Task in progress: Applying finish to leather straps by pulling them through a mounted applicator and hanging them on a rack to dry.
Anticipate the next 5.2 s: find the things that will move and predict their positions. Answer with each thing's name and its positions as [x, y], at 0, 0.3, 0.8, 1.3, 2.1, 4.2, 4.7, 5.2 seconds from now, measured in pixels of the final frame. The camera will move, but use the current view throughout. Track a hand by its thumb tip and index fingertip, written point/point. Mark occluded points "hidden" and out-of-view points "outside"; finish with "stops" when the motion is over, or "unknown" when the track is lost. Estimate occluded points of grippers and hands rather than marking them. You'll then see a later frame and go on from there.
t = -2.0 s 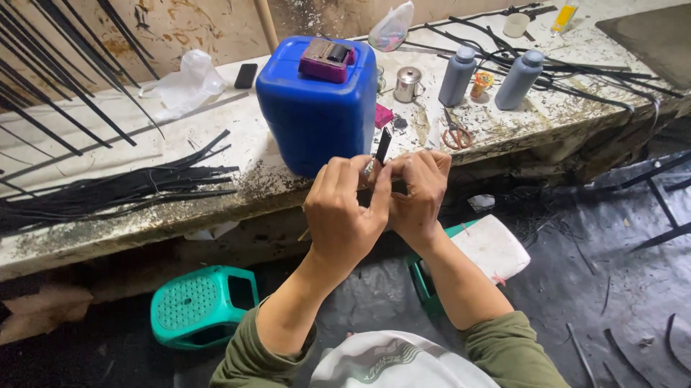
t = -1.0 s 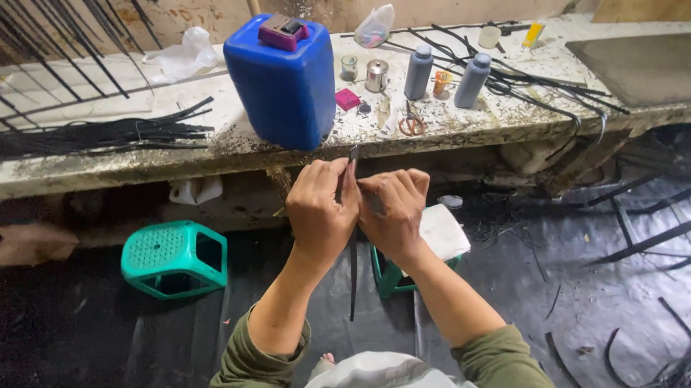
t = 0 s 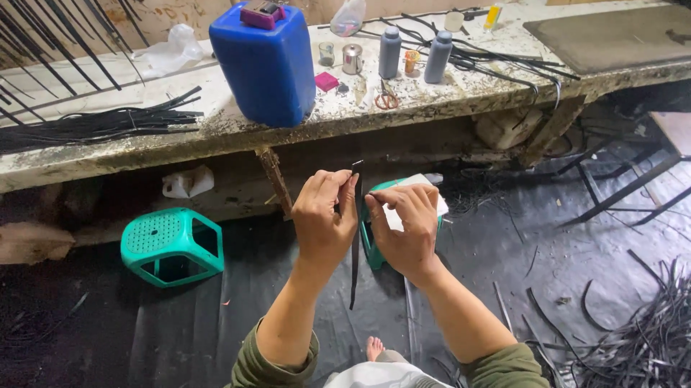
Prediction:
black leather strap: [355, 237] [355, 263] [381, 325] [420, 341] [311, 362] outside outside outside
left hand: [356, 179]/[354, 171] [354, 196]/[354, 187] [389, 226]/[385, 216] [411, 241]/[409, 230] [291, 243]/[285, 229] unknown
right hand: [369, 194]/[371, 191] [372, 214]/[374, 211] [411, 255]/[415, 254] [458, 283]/[464, 288] [328, 333]/[335, 354] unknown

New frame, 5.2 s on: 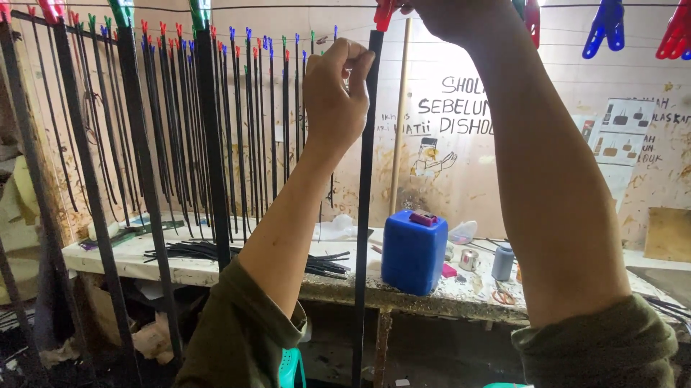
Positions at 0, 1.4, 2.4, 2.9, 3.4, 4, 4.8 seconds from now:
black leather strap: [364, 205] [361, 206] [295, 216] [282, 218] [294, 169] hidden hidden
red clothespin: [384, 14] [371, 16] [293, 19] hidden hidden hidden hidden
left hand: [368, 56]/[367, 60] [355, 84]/[354, 78] [278, 119]/[282, 143] [269, 117]/[267, 110] [352, 182]/[342, 149] outside/[496, 380] [475, 294]/[473, 304]
right hand: [393, 7]/outside [396, 71]/[403, 53] [343, 68]/[346, 52] unknown

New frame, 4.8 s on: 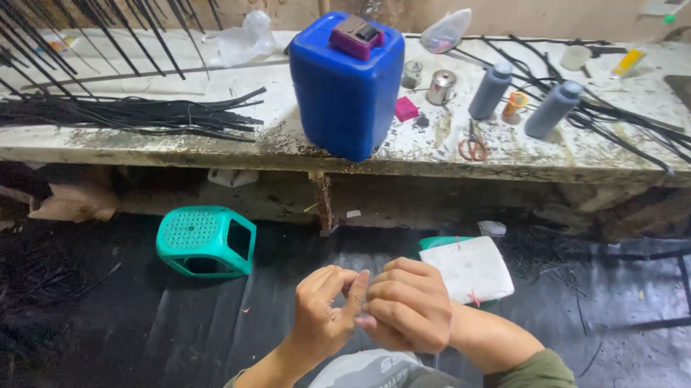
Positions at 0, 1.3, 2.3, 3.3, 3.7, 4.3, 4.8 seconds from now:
black leather strap: hidden [200, 4] [155, 53] [252, 1] outside outside outside
left hand: [366, 280]/[359, 293] [307, 92]/[307, 100] [230, 101]/[225, 96] [264, 40]/[268, 45] [276, 38]/[281, 43] [301, 34]/[304, 34] outside
right hand: [354, 321]/[365, 310] [293, 65]/[307, 74] [240, 80]/[241, 81] [294, 43]/[293, 50] [305, 35]/[304, 41] [324, 22]/[325, 25] [306, 25]/[304, 27]

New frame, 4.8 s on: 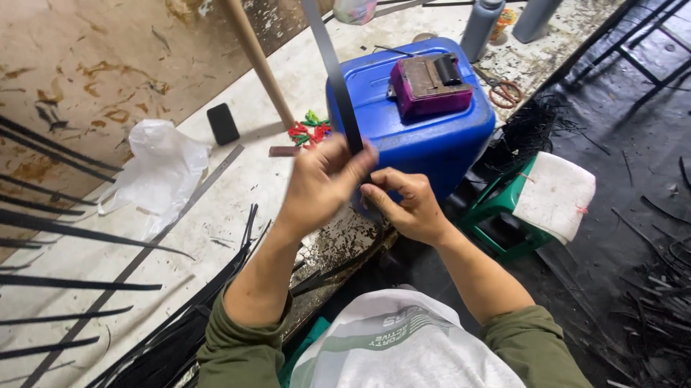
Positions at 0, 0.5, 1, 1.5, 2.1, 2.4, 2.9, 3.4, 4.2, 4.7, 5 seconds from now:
black leather strap: [355, 145] [388, 141] [413, 116] [404, 71] outside outside outside outside outside outside outside
left hand: [366, 148]/[368, 146] [387, 156]/[391, 163] [400, 138]/[406, 136] [412, 116]/[410, 99] [425, 46]/[426, 41] [456, 14]/[456, 8] [471, 16]/[467, 12] [460, 26]/[456, 27] [463, 26]/[461, 25] [456, 21]/[454, 17] [395, 18]/[384, 10]
right hand: [365, 186]/[361, 189] [398, 178]/[390, 181] [425, 156]/[415, 156] [447, 124]/[437, 124] [446, 64]/[444, 69] [449, 57]/[453, 58] [449, 54]/[453, 59] [444, 62]/[446, 66] [456, 55]/[459, 60] [457, 54]/[458, 56] [452, 47]/[454, 49]

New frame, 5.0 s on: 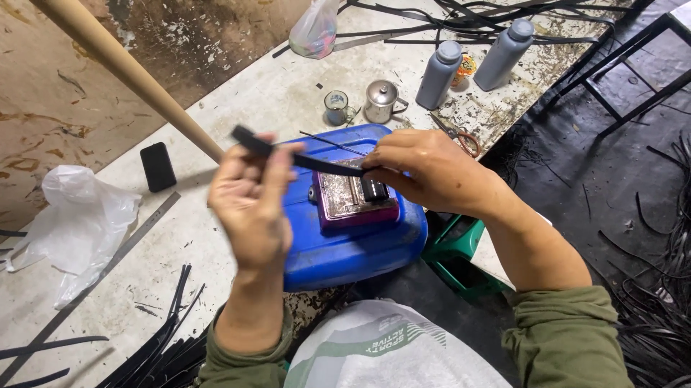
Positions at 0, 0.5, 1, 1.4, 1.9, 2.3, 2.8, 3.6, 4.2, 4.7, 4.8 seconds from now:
black leather strap: [302, 161] [288, 192] [337, 180] [334, 183] [334, 186] [346, 182] [352, 183] [300, 184] [351, 185] [372, 182] [375, 182]
left hand: [288, 150]/[275, 138] [250, 203]/[252, 197] [331, 181]/[334, 177] [324, 186]/[326, 180] [323, 189]/[327, 182] [336, 187]/[341, 181] [342, 188]/[348, 182] [372, 181]/[376, 179] [330, 189]/[331, 184] [357, 185]/[362, 182] [361, 184]/[366, 181]
right hand: [367, 171]/[368, 172] [353, 183]/[361, 180] [363, 175]/[368, 177] [355, 177]/[364, 176] [355, 177]/[359, 178] [371, 177]/[373, 176] [378, 179]/[383, 177] [387, 179]/[392, 173] [389, 176]/[399, 176] [419, 178]/[424, 176] [422, 178]/[427, 176]

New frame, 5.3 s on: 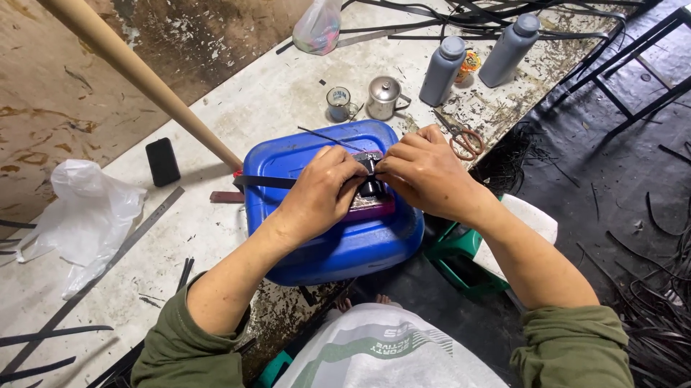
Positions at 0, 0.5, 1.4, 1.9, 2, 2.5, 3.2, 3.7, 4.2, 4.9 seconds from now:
black leather strap: [367, 178] [364, 180] [357, 180] [347, 182] [350, 181] [369, 181] [342, 188] [353, 184] [370, 182] [283, 190]
left hand: [361, 179]/[366, 176] [350, 181]/[358, 177] [340, 185]/[343, 178] [316, 185]/[316, 183] [322, 185]/[323, 183] [352, 184]/[356, 180] [319, 192]/[323, 187] [333, 188]/[335, 184] [354, 186]/[358, 181] [365, 188]/[369, 183]
right hand: [380, 172]/[385, 172] [381, 175]/[390, 173] [386, 176]/[392, 176] [393, 173]/[402, 174] [398, 173]/[407, 174] [423, 175]/[427, 171] [380, 176]/[386, 175] [400, 176]/[408, 176] [422, 178]/[428, 178] [381, 179]/[388, 179]

